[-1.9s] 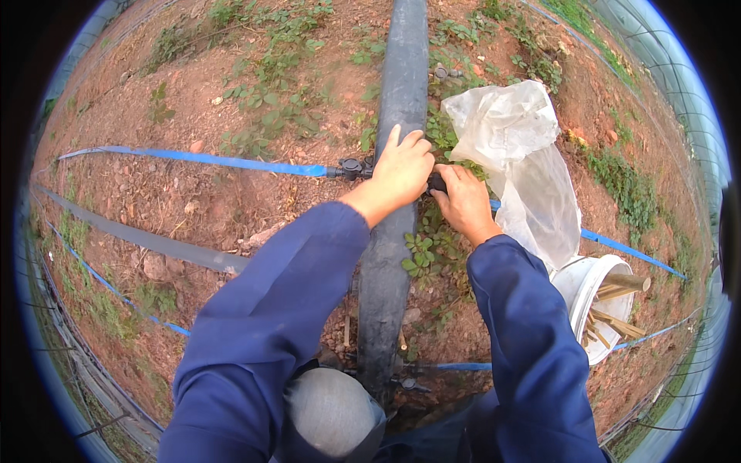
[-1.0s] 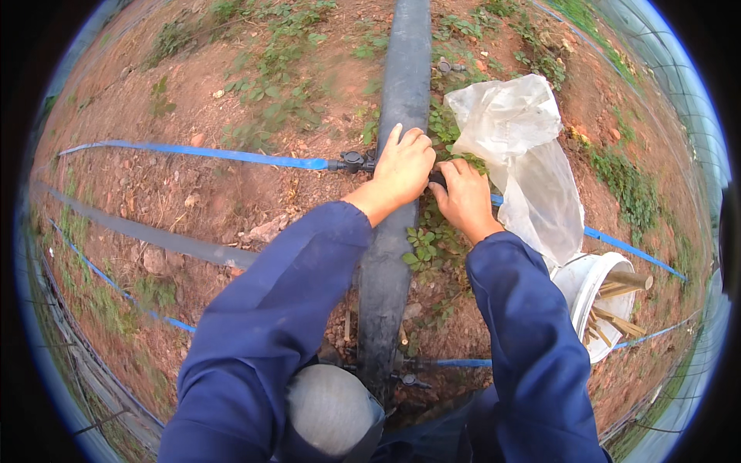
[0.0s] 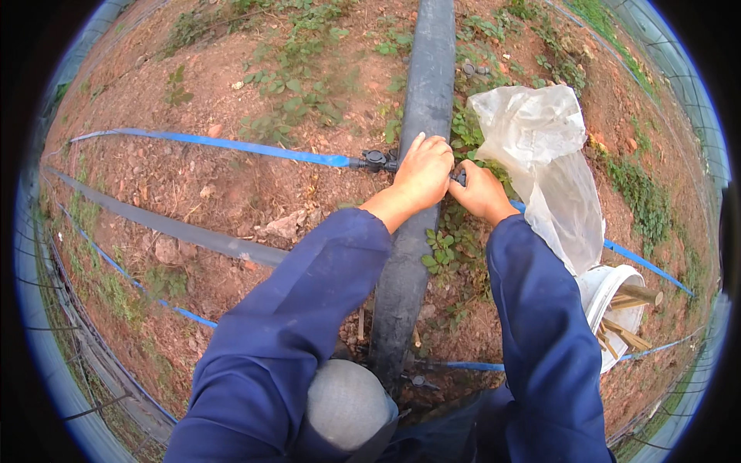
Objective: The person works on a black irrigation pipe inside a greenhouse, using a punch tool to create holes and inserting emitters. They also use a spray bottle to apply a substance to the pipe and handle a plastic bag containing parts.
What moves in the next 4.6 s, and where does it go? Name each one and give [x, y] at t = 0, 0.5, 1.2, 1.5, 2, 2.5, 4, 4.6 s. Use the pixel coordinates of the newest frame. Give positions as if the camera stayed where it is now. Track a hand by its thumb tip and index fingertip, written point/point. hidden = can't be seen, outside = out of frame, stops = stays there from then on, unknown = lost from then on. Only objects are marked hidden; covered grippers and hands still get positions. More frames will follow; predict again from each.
black valve connector: [459, 177] [464, 179] [468, 179] [471, 180] [468, 179] [472, 178] stops
left hand: [444, 174]/[448, 165] [444, 180]/[449, 166] [414, 161]/[419, 139] [371, 170]/[378, 149] [387, 165]/[379, 152] [377, 175]/[374, 156] [466, 181]/[471, 167] [465, 182]/[471, 169]
right hand: [448, 183]/[463, 176] [457, 190]/[470, 175] [485, 189]/[470, 161] [488, 203]/[490, 177] [475, 191]/[477, 169] [480, 199]/[490, 196] [468, 199]/[475, 197] [466, 201]/[475, 193]

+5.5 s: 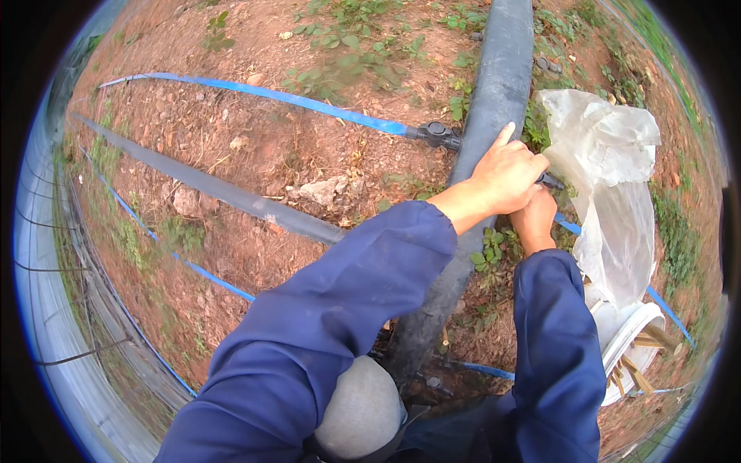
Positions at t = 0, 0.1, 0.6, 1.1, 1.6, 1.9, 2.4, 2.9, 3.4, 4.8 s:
black valve connector: [546, 179] [548, 179] [548, 180] [541, 179] [533, 177] [536, 180] [525, 172] [525, 172] [525, 172] [541, 187]
blue drip tape: [570, 226] [570, 226] [570, 226] [570, 226] [570, 226] [570, 226] [643, 301] [618, 276] [616, 272] [615, 263]
left hand: [535, 188]/[539, 169] [536, 188]/[540, 169] [538, 188]/[540, 170] [535, 187]/[537, 168] [530, 189]/[533, 169] [533, 185]/[537, 165] [558, 245]/[549, 243] [545, 216]/[543, 219] [547, 206]/[548, 211] [535, 193]/[553, 178]
right hand: [511, 190]/[517, 187] [508, 188]/[517, 177] [509, 183]/[512, 168] [528, 192]/[538, 193] [524, 192]/[526, 194] [549, 188]/[540, 195] [575, 209]/[569, 194] [564, 238]/[571, 222] [560, 233]/[567, 217] [556, 213]/[566, 206]

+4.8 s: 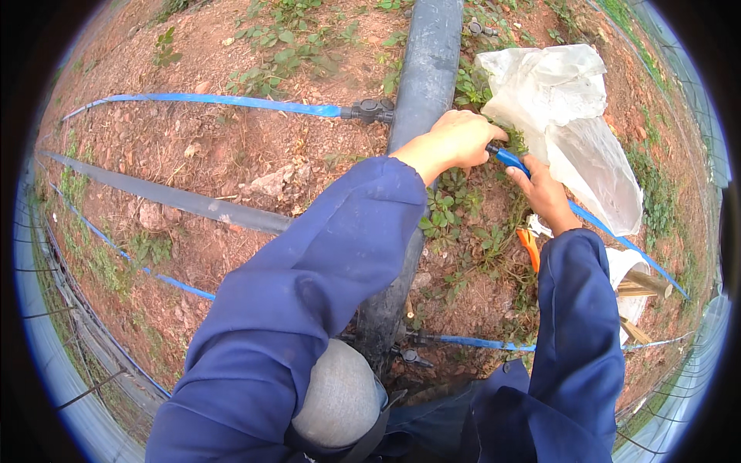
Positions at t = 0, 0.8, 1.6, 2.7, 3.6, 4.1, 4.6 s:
blue drip tape: [581, 212] [575, 202] [493, 151] stops
left hand: [484, 155]/[502, 137] [479, 155]/[488, 144] [483, 150]/[482, 137] [482, 156]/[481, 137] [490, 157]/[485, 138] [483, 156]/[482, 144] [484, 156]/[479, 144]
right hand: [510, 172]/[521, 165] [496, 159]/[505, 162] [496, 142]/[492, 164] stops

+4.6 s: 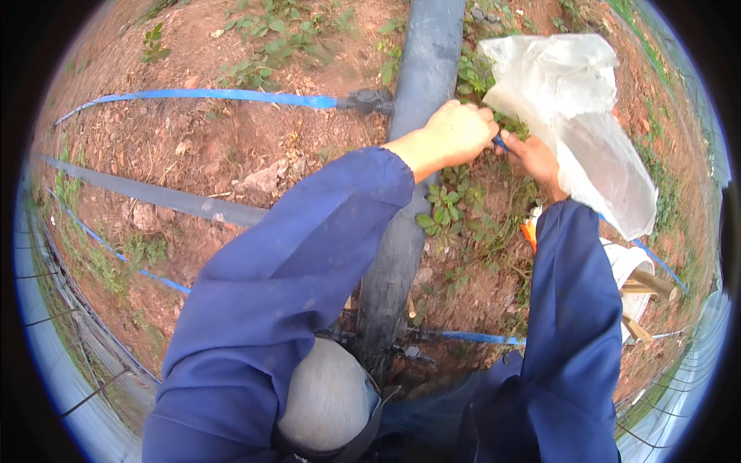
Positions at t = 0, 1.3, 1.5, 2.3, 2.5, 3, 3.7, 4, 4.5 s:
blue drip tape: [500, 142] [587, 190] stops
blue drip tape: [492, 338] [555, 359] [556, 362] [558, 365] [554, 365] [546, 364] [555, 367] [548, 368] [543, 371]
left hand: [488, 148]/[482, 135] [437, 336]/[439, 330] [436, 337]/[438, 331] [438, 338]/[437, 330] [462, 336]/[455, 329] [475, 339]/[466, 341] [467, 353]/[474, 339] [428, 356]/[441, 332] [409, 362]/[424, 340]
right hand: [501, 133]/[500, 153] [432, 331]/[439, 318] [432, 330]/[438, 320] [452, 310]/[449, 295] [481, 323]/[473, 287] [480, 348]/[481, 301] [480, 346]/[478, 347] [461, 356]/[465, 355] [448, 357]/[453, 356]

